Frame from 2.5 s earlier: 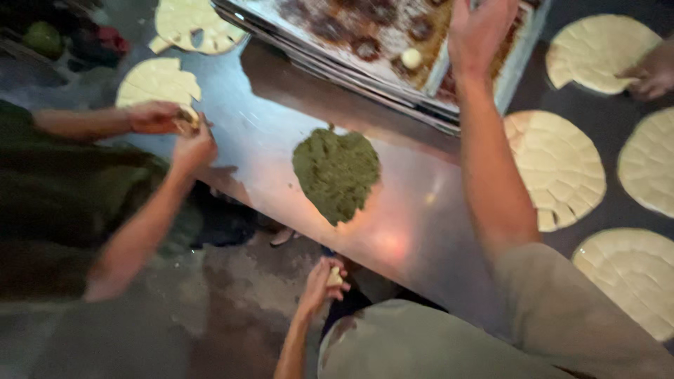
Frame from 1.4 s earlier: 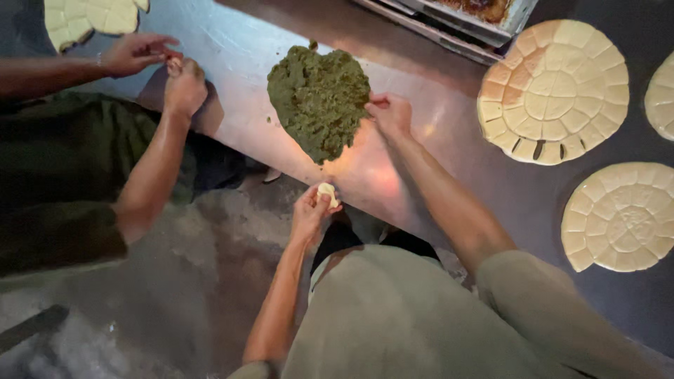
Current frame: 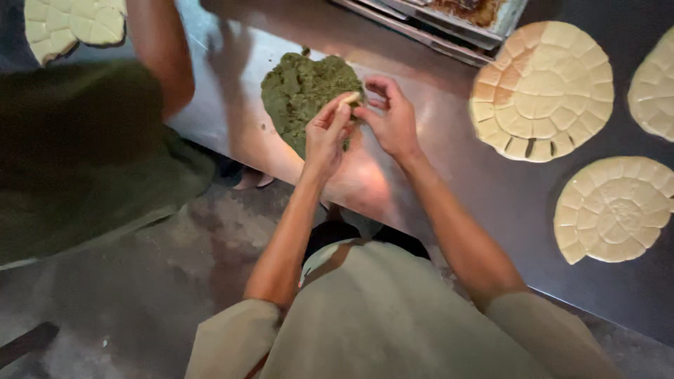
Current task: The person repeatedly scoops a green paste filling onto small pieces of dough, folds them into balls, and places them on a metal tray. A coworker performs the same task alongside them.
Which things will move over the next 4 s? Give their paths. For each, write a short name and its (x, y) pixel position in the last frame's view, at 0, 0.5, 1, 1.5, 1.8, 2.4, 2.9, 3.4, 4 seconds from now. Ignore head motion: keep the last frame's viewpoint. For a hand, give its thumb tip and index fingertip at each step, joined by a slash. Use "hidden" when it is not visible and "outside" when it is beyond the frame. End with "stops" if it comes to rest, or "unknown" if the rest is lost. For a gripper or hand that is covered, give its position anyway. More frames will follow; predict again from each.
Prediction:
small pale dough piece: (349, 100) (430, 149) (428, 176) (421, 182) (428, 185) (425, 176) (430, 188) (424, 189) (431, 190)
pinch of green paste: (357, 108) (426, 155) hidden hidden hidden hidden hidden hidden hidden
left hand: (345, 107)/(350, 93) (422, 156)/(426, 136) (423, 172)/(427, 155) (416, 190)/(420, 170) (419, 187)/(428, 173) (415, 176)/(422, 163) (421, 193)/(426, 184) (415, 190)/(427, 181) (421, 190)/(427, 186)
right hand: (362, 109)/(364, 87) (432, 156)/(434, 149) (432, 188)/(438, 172) (428, 185)/(430, 178) (429, 193)/(430, 183) (427, 185)/(436, 165) (438, 193)/(434, 182) (429, 191)/(428, 183) (436, 189)/(437, 184)

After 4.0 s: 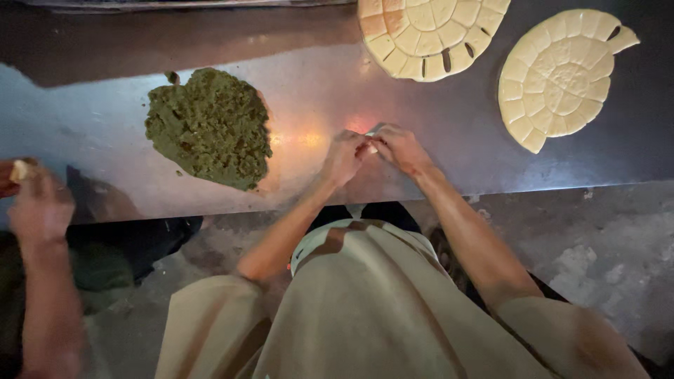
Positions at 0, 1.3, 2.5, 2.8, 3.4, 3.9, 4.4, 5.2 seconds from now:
small pale dough piece: (372, 145) (363, 135) (403, 133) (408, 130) (417, 124) (409, 121) (405, 124) (422, 129)
small pale dough piece: hidden (408, 63) (310, 194) (313, 197) (318, 188) (339, 198) (346, 195) (329, 175)
left hand: (364, 147)/(368, 141) (356, 146)/(348, 121) (313, 203)/(305, 195) (313, 208)/(307, 199) (317, 199)/(313, 190) (340, 208)/(336, 202) (347, 206)/(342, 199) (336, 170)/(337, 158)
right hand: (374, 143)/(373, 137) (368, 141)/(363, 135) (411, 136)/(406, 128) (422, 133)/(415, 126) (425, 126)/(420, 121) (416, 124)/(410, 120) (404, 118)/(403, 111) (422, 133)/(420, 136)

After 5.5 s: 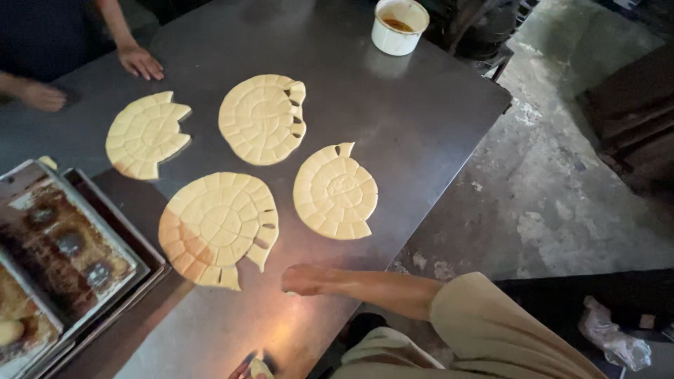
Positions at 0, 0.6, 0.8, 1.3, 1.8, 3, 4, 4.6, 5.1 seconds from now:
small pale dough piece: (289, 290) (272, 292) (266, 292) (276, 287) (270, 294) hidden hidden hidden hidden
small pale dough piece: (259, 368) outside outside outside outside outside outside outside outside
pinch of green paste: hidden hidden hidden hidden hidden hidden outside (103, 360) (130, 364)
left hand: (261, 345)/(257, 335) outside/(237, 375) outside outside outside outside outside outside outside
right hand: (288, 292)/(289, 291) (269, 297)/(265, 298) (276, 290)/(267, 292) (282, 281)/(279, 279) (233, 284)/(217, 274) outside outside (95, 373)/(81, 365) (131, 363)/(119, 367)

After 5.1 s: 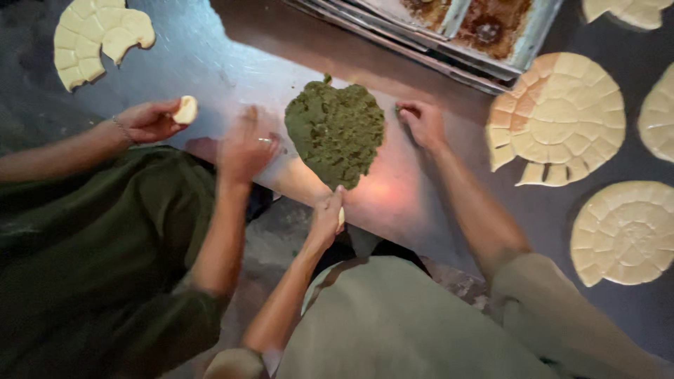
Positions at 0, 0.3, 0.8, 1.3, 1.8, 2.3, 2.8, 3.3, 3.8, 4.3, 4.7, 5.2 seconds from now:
small pale dough piece: (340, 216) (385, 182) (383, 131) (378, 109) (438, 167) (432, 202) (436, 203) (440, 201) (433, 201) (488, 232) (506, 231) (495, 212)
small pale dough piece: (502, 156) (502, 156) (502, 156) (502, 156) (502, 156) (502, 156) (502, 156) (502, 156) (502, 156) (502, 156) (458, 210) (402, 199)
pinch of green paste: (400, 109) (427, 151) (393, 140) hidden hidden hidden hidden hidden hidden hidden hidden hidden
left hand: (342, 189)/(344, 209) (377, 177)/(381, 176) (375, 137)/(382, 129) (373, 118)/(374, 96) (437, 172)/(439, 155) (426, 205)/(431, 189) (431, 201)/(437, 191) (435, 204)/(440, 192) (429, 199)/(432, 190) (498, 168)/(486, 160) (460, 216)/(458, 204) (407, 201)/(403, 199)
right hand: (401, 110)/(396, 101) (431, 142)/(426, 137) (398, 145)/(396, 136) (377, 114)/(376, 101) (445, 177)/(443, 172) (438, 202)/(436, 196) (440, 197)/(438, 191) (443, 199)/(444, 193) (438, 201)/(435, 194) (491, 231)/(493, 230) (511, 230)/(515, 230) (505, 218)/(500, 209)

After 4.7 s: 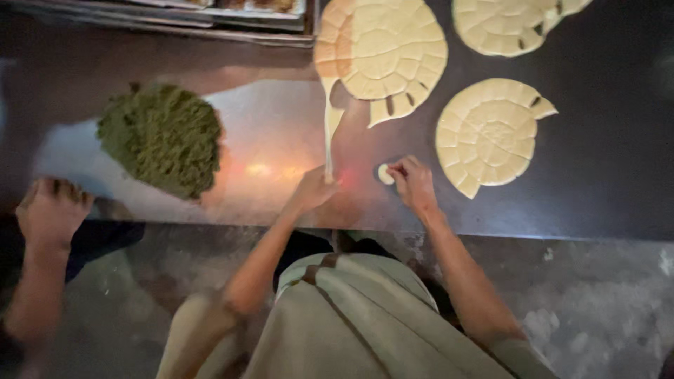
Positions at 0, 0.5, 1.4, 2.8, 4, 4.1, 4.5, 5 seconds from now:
small pale dough piece: (385, 174) (368, 160) (379, 176) (378, 172) hidden hidden hidden hidden
small pale dough piece: (330, 171) (270, 180) (269, 199) (281, 191) (183, 198) (173, 203) (136, 195) (120, 156)
left hand: (335, 175)/(333, 165) (277, 180)/(277, 179) (279, 196)/(272, 195) (290, 190)/(290, 189) (180, 195)/(184, 187) (164, 192)/(175, 189) (124, 169)/(146, 186) (121, 151)/(134, 143)
right hand: (389, 171)/(393, 170) (379, 162)/(371, 156) (384, 178)/(382, 171) (383, 166)/(383, 158) unknown

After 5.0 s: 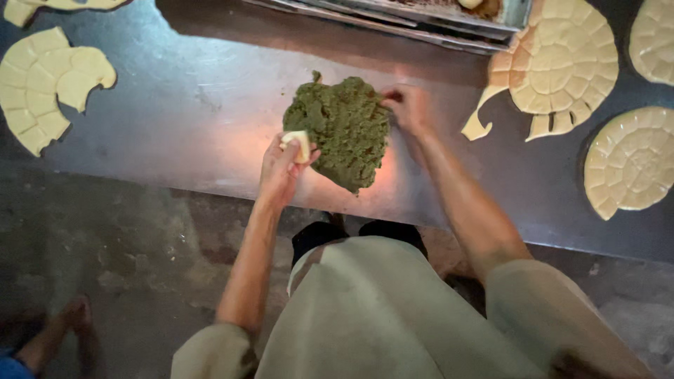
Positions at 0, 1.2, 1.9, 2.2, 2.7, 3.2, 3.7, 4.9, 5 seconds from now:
small pale dough piece: (297, 145) (309, 158) (403, 124) (451, 141) (359, 185) (382, 150) (590, 159) (473, 182) (473, 178)
pinch of green paste: (388, 99) (391, 126) (411, 126) (455, 142) (359, 186) (384, 151) hidden hidden hidden
left hand: (299, 140)/(301, 132) (297, 132)/(313, 150) (393, 126)/(398, 111) (440, 144)/(439, 123) (361, 185)/(349, 167) (381, 152)/(379, 133) (564, 165)/(604, 156) (459, 183)/(470, 173) (457, 184)/(470, 171)
right hand: (385, 102)/(381, 92) (395, 117)/(396, 106) (424, 135)/(421, 123) (471, 156)/(472, 146) (601, 112)/(619, 116) (410, 171)/(405, 159) (597, 162)/(624, 160) (475, 189)/(473, 178) (473, 188)/(471, 178)

